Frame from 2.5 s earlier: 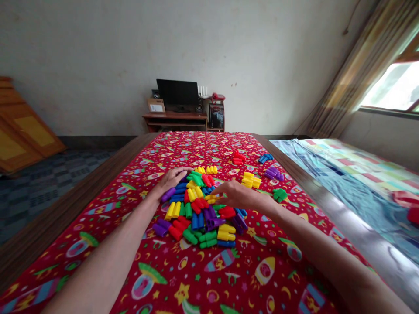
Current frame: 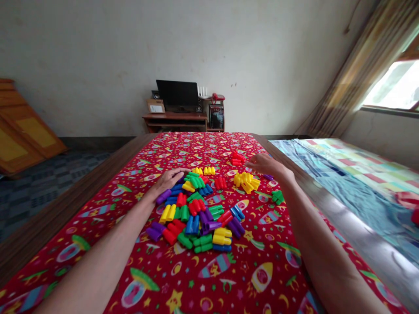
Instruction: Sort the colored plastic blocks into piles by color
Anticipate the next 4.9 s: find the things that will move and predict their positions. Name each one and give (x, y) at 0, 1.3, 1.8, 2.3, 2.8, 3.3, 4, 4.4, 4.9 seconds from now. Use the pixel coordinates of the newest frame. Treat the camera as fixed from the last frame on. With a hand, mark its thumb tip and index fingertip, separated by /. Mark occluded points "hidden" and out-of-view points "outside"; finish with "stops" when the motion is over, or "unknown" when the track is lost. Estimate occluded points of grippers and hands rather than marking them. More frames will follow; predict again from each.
yellow plastic block: (223, 236) (220, 241) (236, 193) (250, 186) (248, 191) hidden hidden (250, 195) (250, 195)
blue plastic block: (222, 248) (219, 253) (229, 217) (237, 190) (237, 190) (232, 190) (228, 187) (268, 156) (266, 158)
purple plastic block: (211, 228) (203, 251) stops
right hand: (247, 165)/(253, 171) (223, 257)/(215, 246) (231, 198)/(235, 201) (251, 179)/(251, 181) (248, 186)/(247, 186) (236, 192)/(235, 194) (228, 189)/(226, 189) (272, 157)/(271, 157) (270, 156)/(267, 159)

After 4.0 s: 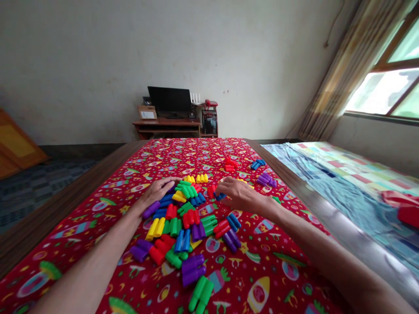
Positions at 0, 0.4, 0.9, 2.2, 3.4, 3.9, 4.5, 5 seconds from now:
red plastic block: (212, 191) (212, 191) (212, 191) (212, 191) (212, 191) (211, 193) (229, 163) hidden
blue plastic block: (221, 196) (261, 161) (259, 164) (259, 164) hidden hidden hidden hidden
blue plastic block: (234, 222) (234, 222) (234, 222) (229, 225) hidden (252, 164) hidden hidden
right hand: (221, 197)/(220, 198) (265, 162)/(264, 162) (263, 161)/(260, 165) (236, 229)/(228, 227) unknown

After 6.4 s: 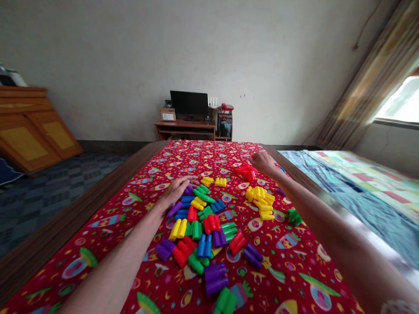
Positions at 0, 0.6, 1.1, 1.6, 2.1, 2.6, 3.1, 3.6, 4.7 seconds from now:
red plastic block: (192, 214) (192, 214) (195, 215) (249, 165) hidden hidden hidden hidden hidden
red plastic block: (211, 223) (211, 223) (211, 223) (211, 223) (211, 223) (219, 197) (255, 168) hidden hidden
red plastic block: (237, 242) (237, 242) (237, 242) (237, 242) (237, 242) (237, 242) (237, 242) (237, 242) (251, 165)
right hand: (251, 159)/(253, 163) (191, 217)/(193, 212) (196, 218)/(195, 215) (251, 165)/(249, 165) (223, 180)/(224, 186) (215, 205)/(206, 197) (256, 169)/(255, 165) (252, 163)/(249, 163) (252, 161)/(248, 164)

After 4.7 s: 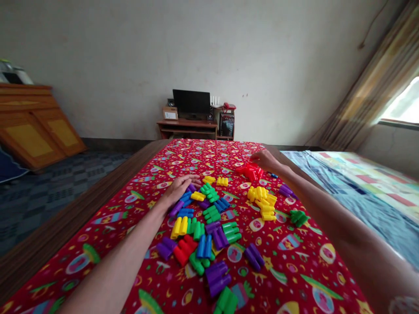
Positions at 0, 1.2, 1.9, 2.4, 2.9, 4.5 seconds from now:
red plastic blocks: (185, 249) (176, 258) (246, 170) (246, 171) hidden hidden
right hand: (254, 161)/(250, 164) (176, 265)/(171, 257) (244, 175)/(241, 175) (210, 194)/(207, 187) (220, 185)/(215, 179) (211, 180)/(201, 180)

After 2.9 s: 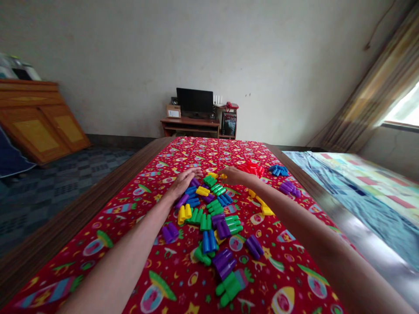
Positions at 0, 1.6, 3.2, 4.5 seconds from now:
yellow plastic block: (203, 191) (203, 191) (203, 185) (245, 192)
right hand: (223, 181)/(218, 176) (214, 176)/(205, 176) (208, 187)/(206, 187) (179, 220)/(181, 215)

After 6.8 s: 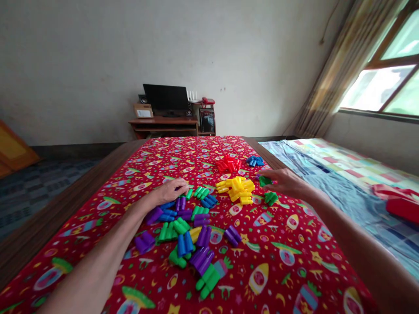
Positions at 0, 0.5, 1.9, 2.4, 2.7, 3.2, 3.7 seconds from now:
green plastic block: (265, 181) (271, 201) (272, 204) hidden hidden hidden hidden
green plastic block: (189, 194) (194, 194) (272, 191) (268, 200) stops
purple plastic block: hidden hidden hidden (188, 205) (208, 185) (245, 182) (266, 175)
left hand: (189, 188)/(184, 196) (197, 200)/(203, 188) (199, 200)/(205, 190) (188, 208)/(190, 202) (214, 188)/(208, 182) (212, 186)/(210, 180) (205, 198)/(208, 190)
right hand: (264, 186)/(258, 179) (277, 210)/(268, 197) (266, 185)/(259, 185) (265, 189)/(266, 190) (237, 179)/(232, 176) (246, 185)/(238, 181) (269, 174)/(267, 175)

